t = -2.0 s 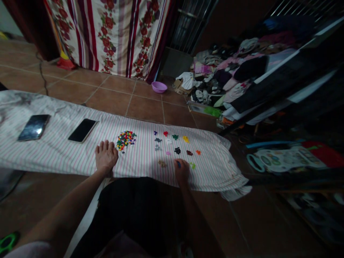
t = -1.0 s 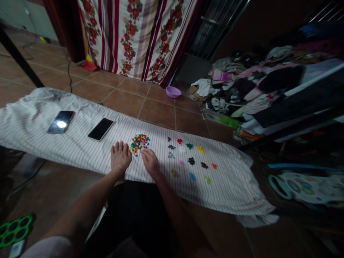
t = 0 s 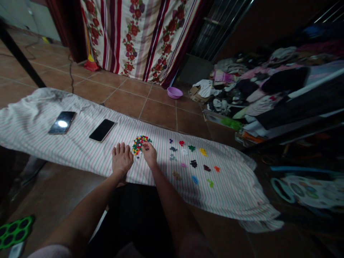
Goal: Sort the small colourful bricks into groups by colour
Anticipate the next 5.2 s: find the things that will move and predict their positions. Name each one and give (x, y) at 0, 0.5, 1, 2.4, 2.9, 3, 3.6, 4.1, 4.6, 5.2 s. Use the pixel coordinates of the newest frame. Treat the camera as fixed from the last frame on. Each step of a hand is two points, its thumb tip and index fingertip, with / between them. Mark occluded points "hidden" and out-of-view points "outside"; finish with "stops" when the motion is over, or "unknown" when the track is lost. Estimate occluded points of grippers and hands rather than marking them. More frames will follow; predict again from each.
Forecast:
small white brick: (142, 145) (142, 145) hidden (170, 145) (177, 146) (176, 146) hidden hidden hidden hidden
left hand: (130, 153)/(128, 147) (130, 153)/(128, 147) (131, 153)/(129, 147) (130, 153)/(128, 147) (130, 153)/(128, 147) (131, 153)/(128, 147) (130, 153)/(128, 147) (126, 157)/(128, 150) (127, 160)/(129, 157) (137, 148)/(137, 145)

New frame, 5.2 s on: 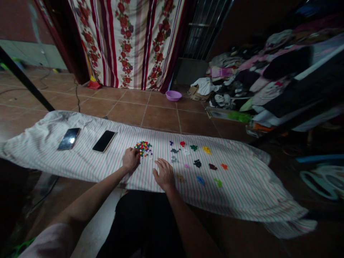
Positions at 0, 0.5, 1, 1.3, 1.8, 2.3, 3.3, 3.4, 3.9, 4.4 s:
small dark grey brick: hidden hidden (138, 150) (137, 150) (141, 149) (157, 149) (155, 148) (156, 148) (169, 148) (171, 150)
left hand: (138, 154)/(138, 152) (138, 153)/(138, 153) (139, 153)/(140, 152) (137, 151)/(138, 151) (142, 149)/(140, 149) (158, 150)/(157, 149) (157, 146)/(154, 147) (159, 146)/(156, 147) (168, 149)/(170, 149) (170, 153)/(172, 150)

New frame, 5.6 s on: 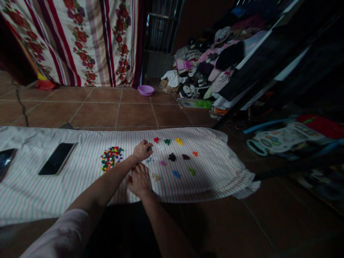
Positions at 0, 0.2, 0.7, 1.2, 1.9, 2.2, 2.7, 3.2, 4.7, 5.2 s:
left hand: (152, 151)/(153, 146) (147, 148)/(148, 144) (106, 176)/(110, 175) (103, 182)/(106, 175) (106, 174)/(109, 174) (106, 176)/(108, 171) (106, 178)/(106, 175) (107, 176)/(106, 176) (141, 150)/(143, 149) unknown

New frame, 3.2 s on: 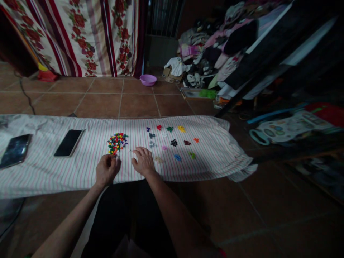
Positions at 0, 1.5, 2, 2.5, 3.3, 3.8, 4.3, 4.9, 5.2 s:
small dark grey brick: hidden hidden hidden hidden hidden hidden (111, 140) (113, 143) (120, 141)
left hand: (115, 158)/(114, 158) (145, 136)/(147, 135) unknown

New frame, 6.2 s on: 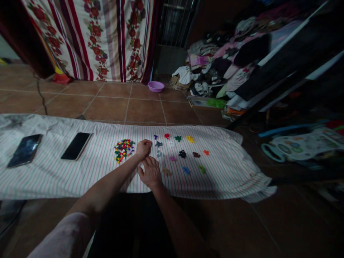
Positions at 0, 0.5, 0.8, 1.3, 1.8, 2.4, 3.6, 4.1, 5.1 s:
small dark grey brick: (147, 144) (154, 143) hidden hidden hidden hidden hidden hidden hidden
small dark grey brick: hidden hidden hidden hidden hidden (130, 152) (144, 146) (154, 142) hidden

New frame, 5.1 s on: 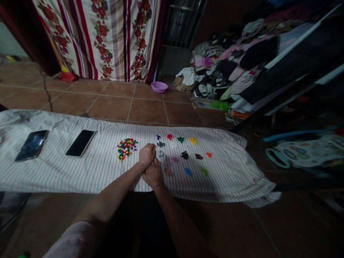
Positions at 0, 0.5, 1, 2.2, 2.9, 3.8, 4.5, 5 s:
small dark grey brick: hidden hidden hidden (118, 147) (144, 143) (157, 143) hidden hidden
left hand: (153, 148)/(156, 147) (146, 155)/(150, 156) (116, 149)/(118, 147) (116, 146)/(119, 146) (143, 143)/(144, 142) (154, 146)/(157, 144) (147, 149)/(150, 147) (127, 147)/(128, 146)

